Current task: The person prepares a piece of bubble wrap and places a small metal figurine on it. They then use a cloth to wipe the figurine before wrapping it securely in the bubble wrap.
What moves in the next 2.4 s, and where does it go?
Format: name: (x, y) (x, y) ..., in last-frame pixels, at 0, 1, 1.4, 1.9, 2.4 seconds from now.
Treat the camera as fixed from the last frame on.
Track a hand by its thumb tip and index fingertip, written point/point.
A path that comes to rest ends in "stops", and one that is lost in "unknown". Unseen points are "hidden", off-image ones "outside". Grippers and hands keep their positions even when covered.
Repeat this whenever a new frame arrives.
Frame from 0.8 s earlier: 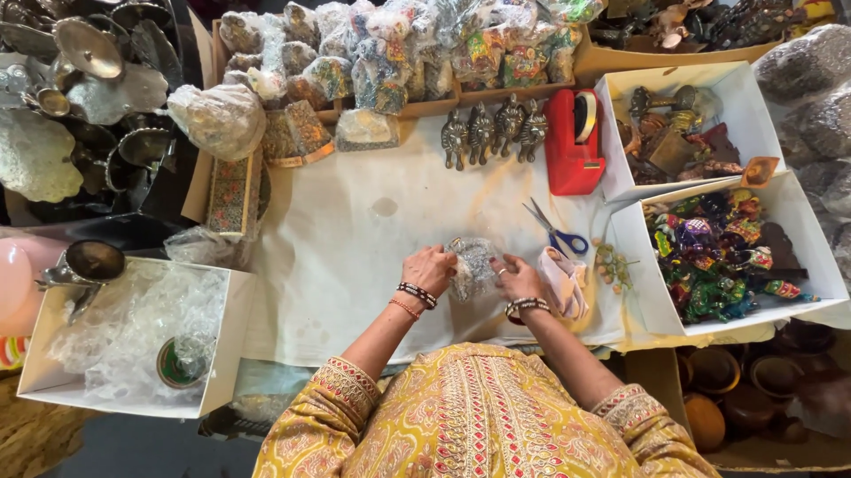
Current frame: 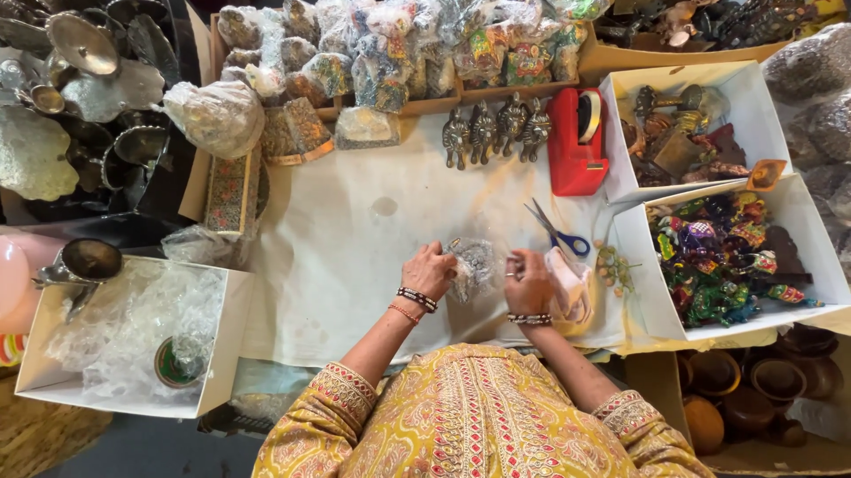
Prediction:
small metal figurine in bubble wrap: (469, 264) (448, 257) (449, 252) (454, 250) (454, 257)
left hand: (450, 270)/(451, 270) (422, 282)/(435, 265) (441, 277)/(442, 278) (449, 273)/(449, 269) (447, 274)/(445, 271)
right hand: (511, 258)/(513, 254) (474, 269)/(454, 262) (474, 270)/(452, 261) (463, 268)/(455, 261) (583, 167)/(583, 164)

